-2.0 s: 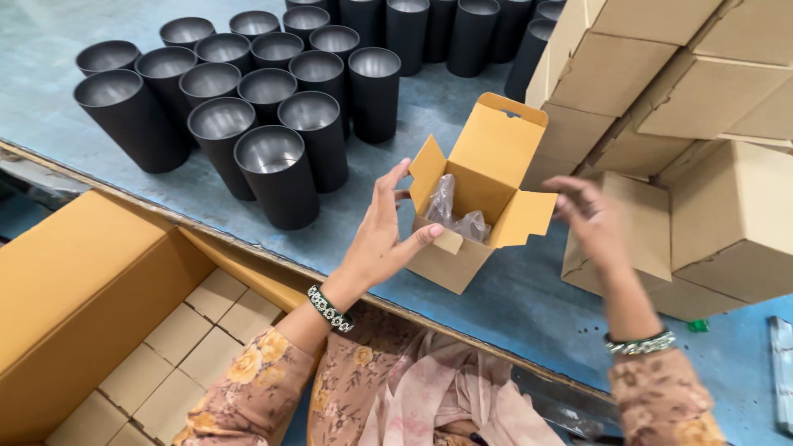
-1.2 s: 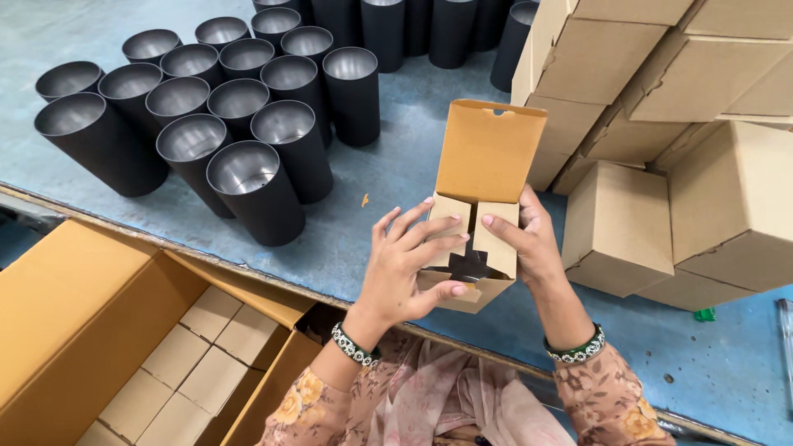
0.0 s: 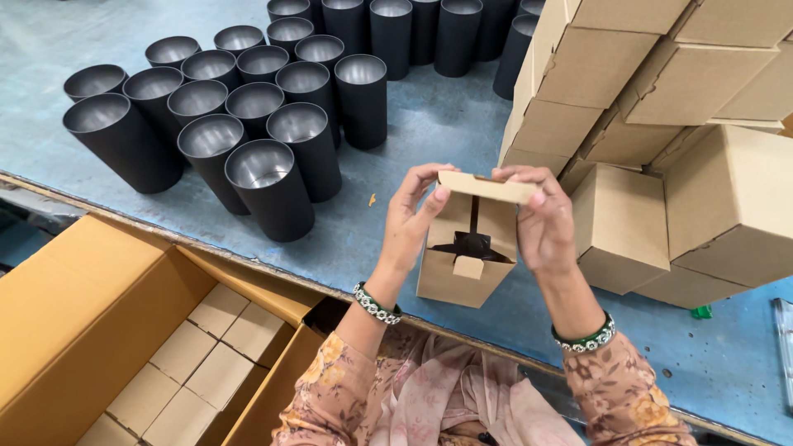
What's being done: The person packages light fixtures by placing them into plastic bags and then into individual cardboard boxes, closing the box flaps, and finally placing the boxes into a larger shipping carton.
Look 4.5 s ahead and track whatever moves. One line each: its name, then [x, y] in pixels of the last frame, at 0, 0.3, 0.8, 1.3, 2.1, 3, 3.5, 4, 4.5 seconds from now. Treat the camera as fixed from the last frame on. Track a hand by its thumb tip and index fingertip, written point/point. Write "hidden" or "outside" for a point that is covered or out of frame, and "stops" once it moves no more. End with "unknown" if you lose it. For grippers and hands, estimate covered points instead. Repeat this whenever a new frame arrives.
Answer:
small brown cardboard box: [471, 242] [473, 236] [472, 236] [471, 232] [471, 241] [665, 194] [679, 188] hidden hidden
left hand: [446, 189]/[451, 170] [441, 243]/[450, 217] [439, 246]/[452, 244] [439, 245]/[450, 244] [431, 266]/[437, 249] [397, 254]/[387, 238] [398, 255]/[390, 241] [261, 317]/[263, 310] [221, 385]/[202, 375]
right hand: [543, 193]/[517, 181] [505, 255]/[501, 236] [495, 274]/[493, 255] [455, 289]/[463, 278] [455, 278]/[440, 199] [583, 248]/[635, 228] [633, 231]/[664, 215] [456, 359]/[457, 334] [415, 346]/[412, 325]

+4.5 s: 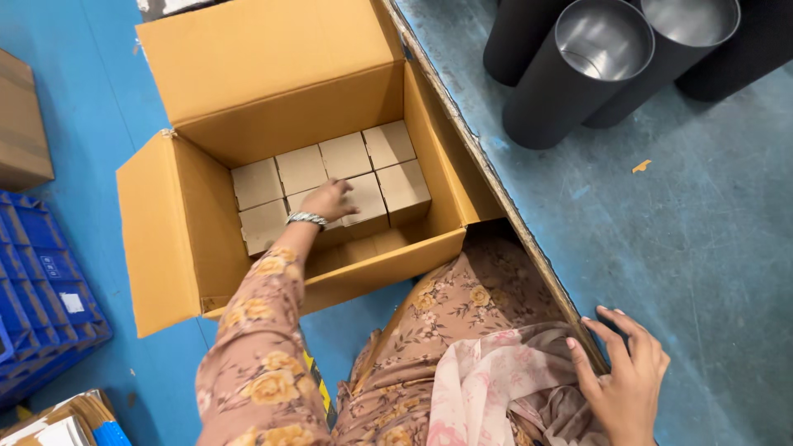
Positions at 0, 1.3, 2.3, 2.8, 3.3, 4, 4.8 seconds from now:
small brown cardboard box: [362, 204] [362, 199] outside outside outside outside outside
left hand: [357, 209]/[348, 189] [362, 222]/[363, 175] outside [747, 424]/outside [737, 440]/outside [723, 429]/[788, 353] [740, 374]/[728, 341]
right hand: [573, 343]/[588, 323] [573, 334]/[592, 312] outside [754, 425]/outside [771, 438]/outside [770, 432]/outside outside

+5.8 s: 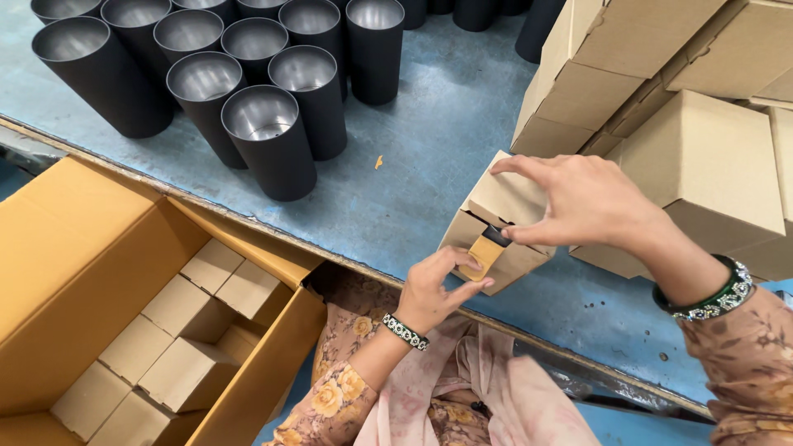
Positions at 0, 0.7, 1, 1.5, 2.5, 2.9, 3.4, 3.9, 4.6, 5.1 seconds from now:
small brown cardboard box: [499, 229] [510, 224] [512, 224] [515, 220] [512, 225] [506, 220] [511, 223] [512, 222] [515, 223] [503, 222]
black cylindrical light fixture: hidden hidden hidden hidden [565, 216] [565, 216] [565, 216] [565, 216] [565, 216] [537, 215]
clear plastic bag: hidden [527, 223] [527, 223] [527, 223] [527, 223] [526, 197] [537, 213] [541, 212] [564, 214] [537, 211]
left hand: [488, 282]/[471, 265] [485, 282]/[472, 265] [489, 286]/[473, 255] [504, 219]/[510, 179] [432, 199]/[437, 186] [506, 239]/[503, 232] [509, 242]/[491, 227] [523, 242]/[503, 235] [496, 248]/[484, 233] [478, 236]/[474, 227]
right hand: [502, 238]/[493, 166] [572, 114]/[574, 96] [558, 127]/[571, 85] [522, 246]/[515, 208] [585, 250]/[590, 237] [521, 239]/[523, 225] [554, 241]/[552, 231] [521, 282]/[552, 241] [519, 270]/[551, 240] [513, 273]/[541, 239]

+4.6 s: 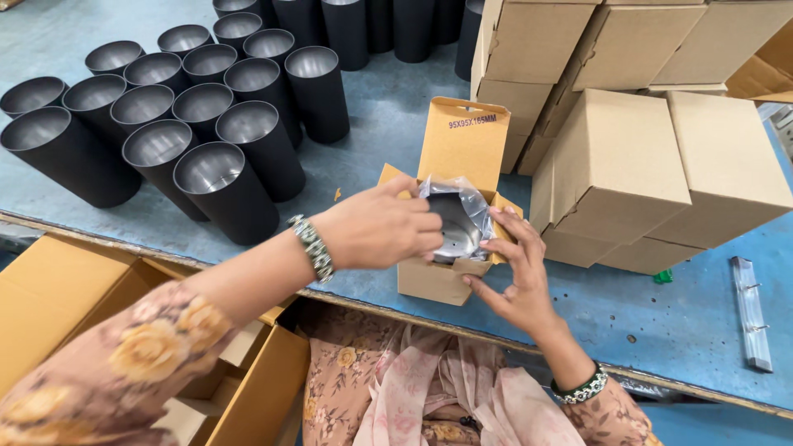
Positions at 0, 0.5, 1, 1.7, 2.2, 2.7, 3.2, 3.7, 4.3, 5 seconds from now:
black cylindrical light fixture: [452, 225] [448, 223] [451, 224] [454, 226] [449, 227] [427, 205] [238, 123] [310, 221] [248, 174] [293, 208]
clear plastic bag: [458, 218] [453, 220] [440, 225] stops
left hand: [431, 258]/[419, 247] [422, 251]/[417, 242] [438, 258]/[448, 252] [442, 267]/[444, 258] [438, 266]/[436, 256] [394, 239]/[414, 228] [111, 109]/[126, 98] [287, 206]/[296, 192] [180, 336]/[237, 196] [330, 247]/[309, 207]
right hand: [465, 276]/[484, 243] [461, 280]/[476, 244] [478, 278]/[572, 222] [452, 283]/[474, 234] [450, 281]/[474, 226] [437, 289]/[468, 220] [442, 287]/[460, 237] [442, 288]/[459, 241] [453, 293]/[461, 270] [454, 307]/[462, 285]

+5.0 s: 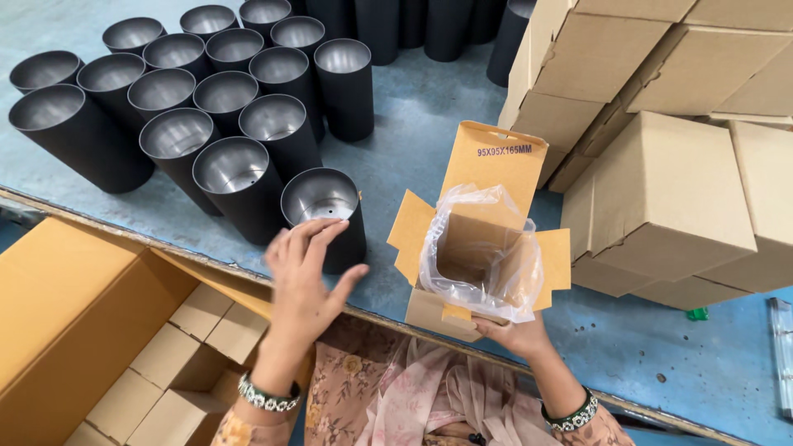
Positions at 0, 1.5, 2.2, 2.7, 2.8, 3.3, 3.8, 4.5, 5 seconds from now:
small brown cardboard box: [477, 260] [480, 261] [482, 250] [480, 250] [475, 256] [465, 263] [467, 276] stops
black cylindrical light fixture: [325, 219] [302, 187] stops
clear plastic bag: [482, 253] [482, 253] [484, 246] [477, 284] [469, 303] [469, 303] [469, 303] [469, 303] [467, 318]
left hand: [359, 262]/[342, 220] [412, 291]/[373, 184] [511, 298]/[501, 272] [512, 299]/[482, 254] [465, 257]/[455, 227] [413, 226]/[429, 209] [444, 254]/[451, 218] [442, 247]/[447, 222] [442, 243]/[445, 211]
right hand: [476, 324]/[486, 301] [479, 326]/[486, 308] [479, 319]/[501, 278] [480, 316]/[491, 283] [481, 315]/[497, 277] [477, 313]/[495, 258] [477, 323]/[486, 284] [476, 317]/[498, 267] [469, 313]/[491, 286]

